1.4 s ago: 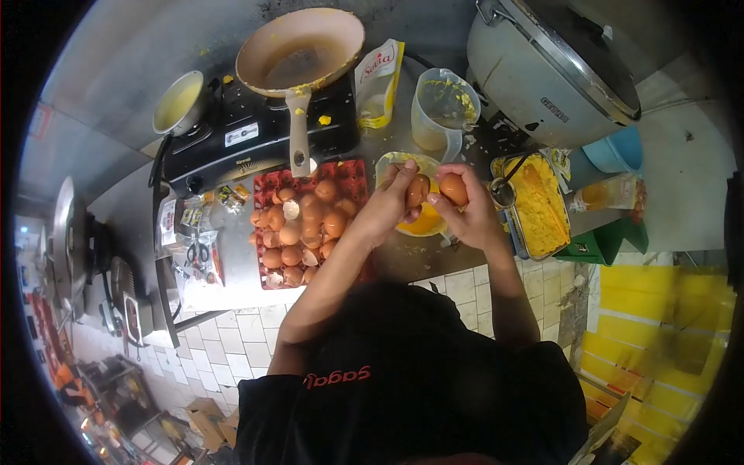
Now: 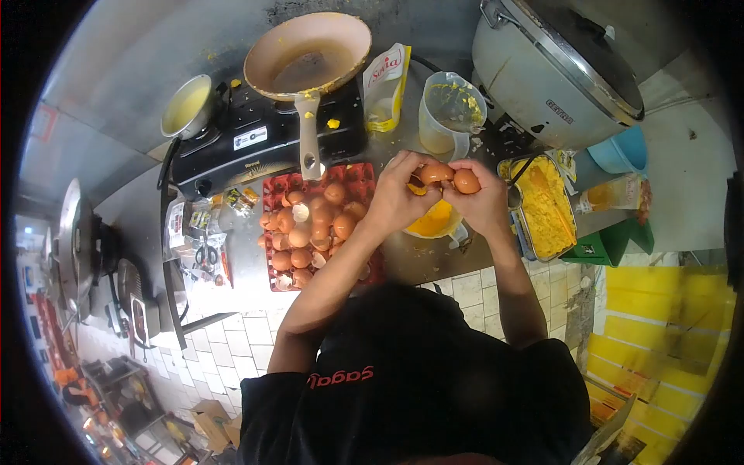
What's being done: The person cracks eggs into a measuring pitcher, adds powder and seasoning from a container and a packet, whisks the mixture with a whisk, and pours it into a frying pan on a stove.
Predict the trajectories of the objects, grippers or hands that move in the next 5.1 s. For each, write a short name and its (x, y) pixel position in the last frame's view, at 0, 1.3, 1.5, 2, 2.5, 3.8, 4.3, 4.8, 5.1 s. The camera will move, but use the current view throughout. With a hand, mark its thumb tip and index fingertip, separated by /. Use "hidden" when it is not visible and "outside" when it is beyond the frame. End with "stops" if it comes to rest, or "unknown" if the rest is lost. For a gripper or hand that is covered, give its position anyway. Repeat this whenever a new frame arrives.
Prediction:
red egg tray: (321, 226) (321, 226) (321, 226) (321, 226) (323, 228) (323, 312) (311, 315) (320, 328) (378, 354)
brown egg: (466, 181) (474, 173) (477, 178) (418, 206) (448, 289) (246, 313) (243, 292) (387, 309) (467, 325)
brown egg: (435, 173) (444, 164) (449, 166) hidden hidden hidden hidden hidden hidden
left hand: (435, 186)/(433, 164) (424, 179)/(443, 163) (429, 183)/(450, 168) (357, 212)/(351, 182) (275, 270)/(271, 271) (326, 334)/(310, 311) (326, 335)/(309, 312) (332, 355)/(313, 323) (349, 384)/(331, 350)
right hand: (444, 186)/(453, 167) (455, 179)/(461, 158) (459, 181)/(465, 161) (401, 210)/(394, 180) (435, 299)/(431, 282) (256, 319)/(242, 304) (246, 298)/(239, 286) (370, 318)/(366, 292) (452, 332)/(454, 313)

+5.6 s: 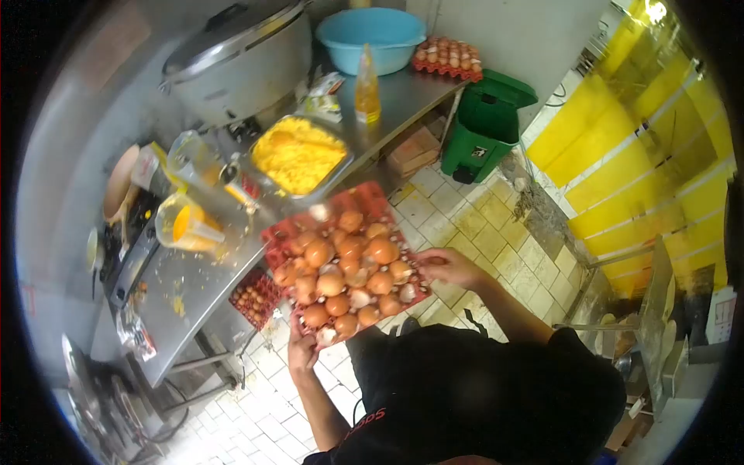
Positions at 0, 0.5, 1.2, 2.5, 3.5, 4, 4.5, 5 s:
red egg tray: (345, 264) (492, 104) (455, 43) (456, 52) stops
red egg tray: (295, 263) (295, 263) (295, 263) (295, 263) (292, 257) (279, 279) (286, 384) (192, 373)
brown egg: (432, 263) (548, 141) hidden hidden (314, 255) (308, 275) hidden hidden
left hand: (321, 338)/(302, 302) (443, 128)/(442, 107) (424, 54)/(422, 53) (331, 314)/(337, 318) (271, 272)/(273, 279) (269, 296)/(266, 304) (287, 410)/(289, 425) (184, 408)/(195, 419)
right hand: (424, 273)/(416, 263) (541, 136)/(537, 131) (491, 58)/(488, 61) (331, 272)/(328, 270) (309, 257)/(310, 256) (301, 278)/(302, 276) (300, 362)/(295, 352) (213, 363)/(207, 344)

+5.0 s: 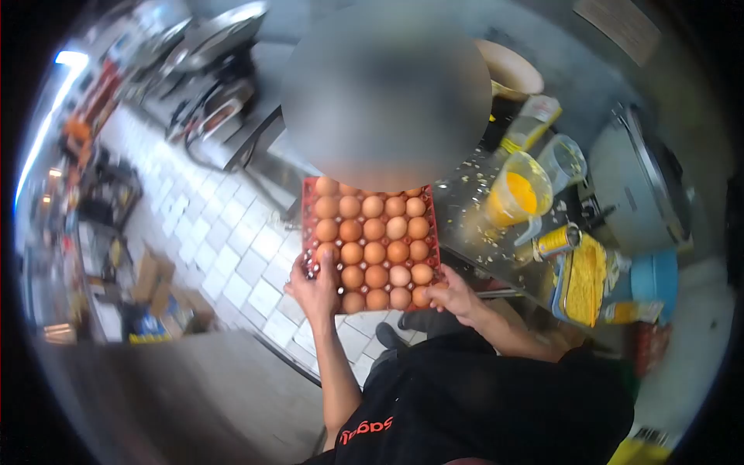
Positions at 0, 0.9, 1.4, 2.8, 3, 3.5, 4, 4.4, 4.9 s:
red egg tray: (371, 244) (445, 177) (440, 181) stops
brown egg: hidden hidden hidden (557, 183) (560, 185) (548, 170) (503, 187) (527, 194) (557, 204)
brown egg: hidden hidden (387, 171) (541, 172) (538, 170) (525, 152) (398, 179) (433, 178) (473, 219)
brown egg: (422, 296) (464, 223) (463, 222) (463, 222) (463, 222) (463, 222) (463, 222) (462, 220) (540, 191)
brown egg: (400, 299) (446, 213) stops
left hand: (327, 253)/(304, 259) (390, 204)/(392, 182) (401, 180)/(394, 162) (540, 175)/(541, 165) (536, 174)/(540, 164) (526, 165)/(542, 144) (408, 189)/(403, 166) (445, 190)/(438, 164) (474, 233)/(487, 205)
right hand: (424, 292)/(427, 266) (483, 215)/(482, 218) (515, 175)/(517, 169) (545, 178)/(554, 173) (548, 182)/(556, 175) (534, 170)/(541, 152) (490, 188)/(493, 173) (462, 226)/(464, 215) (538, 198)/(549, 185)

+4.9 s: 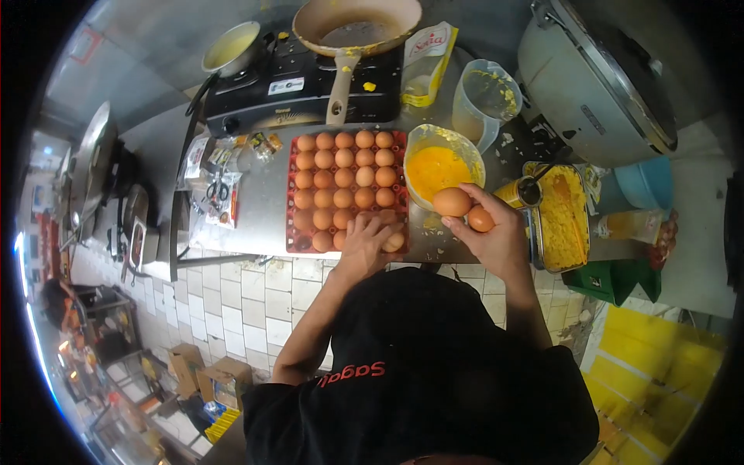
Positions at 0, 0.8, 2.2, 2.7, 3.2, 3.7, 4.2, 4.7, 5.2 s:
brown egg: (480, 217) (482, 157) (489, 157) (427, 176) (388, 239) (415, 218) (498, 155) (480, 158) (485, 162)
brown egg: (452, 202) (423, 158) (452, 147) (403, 164) (375, 235) (363, 241) stops
brown egg: (363, 240) (363, 240) (363, 240) (363, 240) (336, 220) (357, 186) (442, 157) (447, 155) (453, 154)
left hand: (399, 256)/(400, 222) (421, 152)/(432, 143) (445, 163)/(463, 133) (393, 208)/(380, 166) (342, 228)/(330, 206) (338, 169)/(360, 167) (436, 129)/(451, 147) (454, 170)/(447, 139) (450, 168)/(451, 144)
right hand: (448, 221)/(463, 189) (470, 169)/(480, 134) (475, 160)/(479, 144) (409, 181)/(403, 152) (378, 246)/(369, 229) (408, 209)/(407, 201) (479, 157)/(494, 133) (458, 167)/(466, 146) (462, 165)/(474, 147)

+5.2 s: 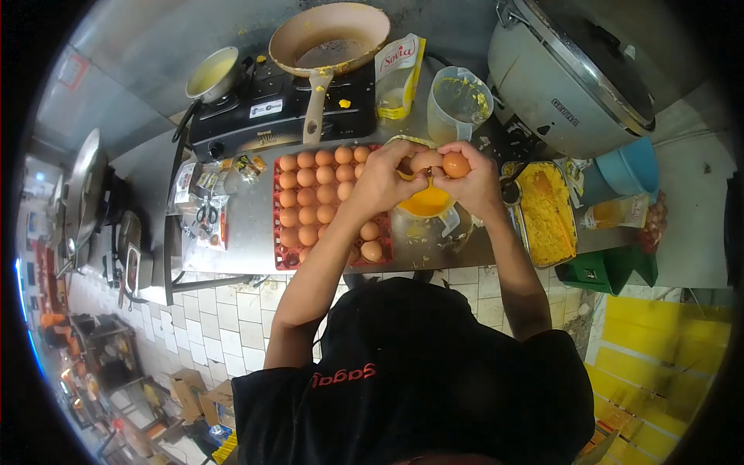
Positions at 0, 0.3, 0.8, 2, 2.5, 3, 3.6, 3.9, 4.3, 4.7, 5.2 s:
brown egg: (456, 165) (462, 160) (461, 166) hidden (402, 176) (444, 152) (434, 146) (441, 145) (423, 167) (302, 259) hidden
brown egg: (425, 162) (424, 158) (433, 151) hidden hidden hidden (329, 254) stops
brown egg: hidden hidden hidden (271, 234) (383, 167) (398, 148) (282, 233) (285, 258) (288, 263) (238, 253) (355, 161)
brown egg: hidden hidden hidden hidden hidden hidden (307, 256) (307, 256) (305, 257) (260, 240) (424, 153)
left hand: (422, 175)/(422, 151) (417, 174)/(418, 150) (437, 165)/(430, 134) (279, 238)/(260, 227) (377, 158)/(393, 151) (390, 128)/(399, 133) (295, 223)/(284, 221) (305, 256)/(284, 247) (304, 263)/(285, 252) (256, 246)/(241, 240) (368, 147)/(370, 154)
right hand: (434, 171)/(444, 152) (444, 167)/(450, 147) (444, 168)/(446, 130) (326, 257)/(322, 251) (391, 178)/(399, 149) (430, 154)/(439, 145) (420, 151)/(432, 139) (422, 151)/(435, 137) (414, 152)/(409, 150) (307, 266)/(297, 251) (401, 163)/(410, 133)

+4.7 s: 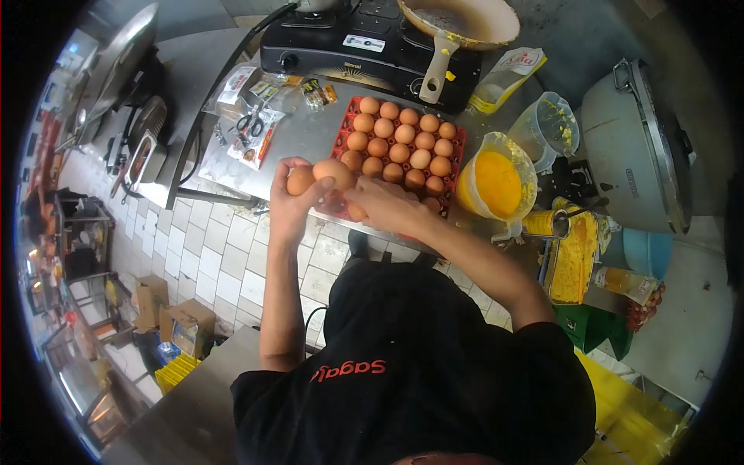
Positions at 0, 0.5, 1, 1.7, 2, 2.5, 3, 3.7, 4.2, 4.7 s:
brown egg: (301, 180) (476, 141) (521, 163) (337, 172) (335, 176) (303, 175) (343, 172) (521, 168) (381, 154) hidden
brown egg: (332, 176) (543, 168) (561, 177) (538, 174) (544, 173) (390, 180) hidden hidden hidden hidden
brown egg: hidden hidden hidden hidden hidden (327, 176) (377, 181) (546, 175) (540, 175) (546, 169)
left hand: (329, 180)/(308, 167) (496, 136)/(489, 141) (525, 139)/(526, 151) (360, 182)/(339, 165) (354, 180)/(336, 167) (325, 178)/(306, 167) (378, 186)/(352, 157) (527, 143)/(526, 160) (404, 164)/(379, 140) (376, 195)/(366, 167)
right hand: (359, 219)/(353, 200) (524, 167)/(542, 145) (553, 172)/(567, 157) (532, 172)/(540, 168) (537, 166)/(544, 164) (380, 190)/(377, 175) (379, 204)/(376, 148) (538, 172)/(552, 157) (532, 175)/(540, 167) (535, 163)/(535, 162)

